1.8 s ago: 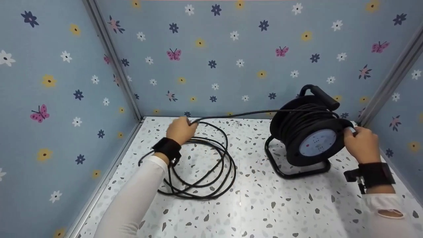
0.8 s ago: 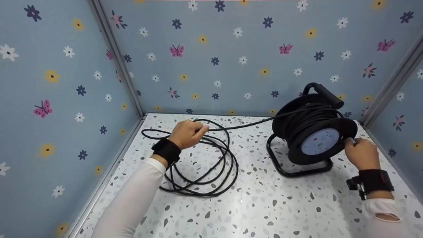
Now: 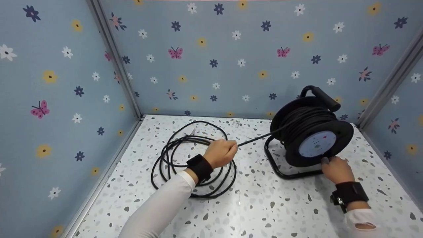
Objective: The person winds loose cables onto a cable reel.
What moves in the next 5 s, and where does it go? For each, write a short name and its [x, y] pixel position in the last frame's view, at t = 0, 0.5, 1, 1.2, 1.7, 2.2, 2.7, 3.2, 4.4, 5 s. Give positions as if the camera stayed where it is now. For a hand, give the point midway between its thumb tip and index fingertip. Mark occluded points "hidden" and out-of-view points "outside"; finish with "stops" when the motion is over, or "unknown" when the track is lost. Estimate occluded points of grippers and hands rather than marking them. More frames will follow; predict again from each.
left hand: [227, 145] [248, 148] [259, 151] [264, 150] [246, 171] [210, 177] [178, 103] [169, 114] [185, 160] [204, 165]
right hand: [320, 160] [305, 164] [298, 164] [294, 161] [294, 161] [295, 161] [296, 162] [297, 162] [288, 162] [285, 155]

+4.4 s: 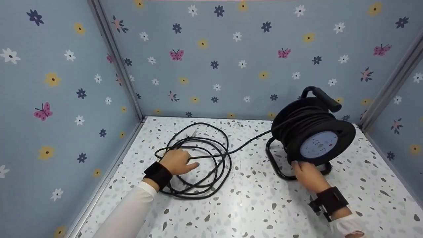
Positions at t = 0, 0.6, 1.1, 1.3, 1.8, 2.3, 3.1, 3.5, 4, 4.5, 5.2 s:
left hand: [187, 161] [205, 166] [220, 161] [228, 161] [244, 155] [257, 151] [273, 146] [269, 141] [226, 125] [198, 117] [186, 125]
right hand: [290, 163] [287, 156] [293, 143] [300, 138] [318, 127] [330, 124] [340, 130] [340, 130] [341, 130] [341, 131] [342, 136]

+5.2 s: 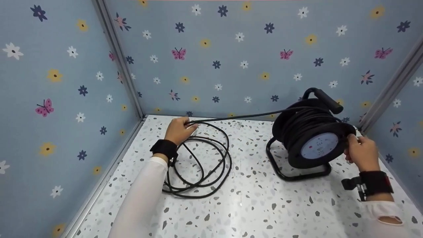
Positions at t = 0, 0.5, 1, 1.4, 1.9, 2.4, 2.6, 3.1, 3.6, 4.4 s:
black power cable: [198, 158] [199, 159] [194, 159] [194, 159] [195, 158] [195, 159] [195, 159] [201, 154] [200, 155] [186, 161]
left hand: [187, 124] [202, 129] [222, 139] [240, 144] [251, 143] [209, 151] [200, 140] [193, 108] [179, 116] [184, 145]
right hand: [343, 138] [332, 154] [320, 165] [306, 165] [298, 167] [297, 166] [298, 167] [300, 167] [299, 166] [294, 166]

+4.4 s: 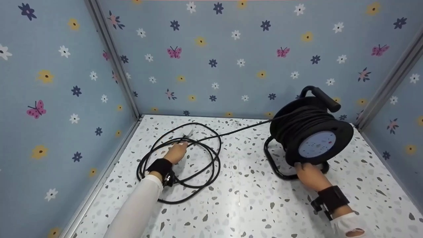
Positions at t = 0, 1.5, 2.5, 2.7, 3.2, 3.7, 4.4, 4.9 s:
left hand: [181, 145] [227, 152] [238, 154] [233, 158] [210, 168] [211, 158] [236, 151] [252, 147]
right hand: [292, 165] [311, 133] [324, 128] [327, 127] [338, 128] [341, 141] [321, 160] [303, 165]

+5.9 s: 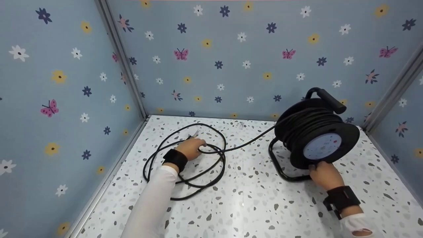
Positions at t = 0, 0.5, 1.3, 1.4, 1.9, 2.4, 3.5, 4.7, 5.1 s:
left hand: [200, 147] [180, 115] [168, 119] [171, 125] [182, 138] [190, 138] [232, 141] [249, 140] [229, 150]
right hand: [308, 168] [308, 167] [304, 167] [302, 167] [293, 165] [288, 159] [323, 130] [342, 130] [343, 130]

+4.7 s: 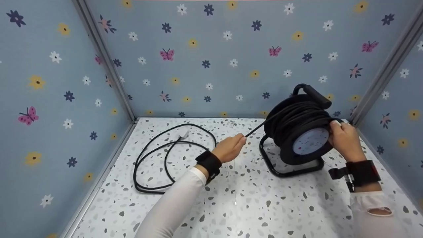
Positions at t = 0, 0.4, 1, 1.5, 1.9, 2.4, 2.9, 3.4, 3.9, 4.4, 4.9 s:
black power cable: [177, 157] [177, 158] [180, 156] [183, 154] stops
left hand: [239, 138] [220, 149] [200, 146] [209, 148] [215, 147] [240, 148] [245, 146] [198, 160] [189, 174] [179, 147] [161, 134]
right hand: [329, 125] [329, 125] [334, 129] [331, 141] [323, 152] [303, 160] [293, 160] stops

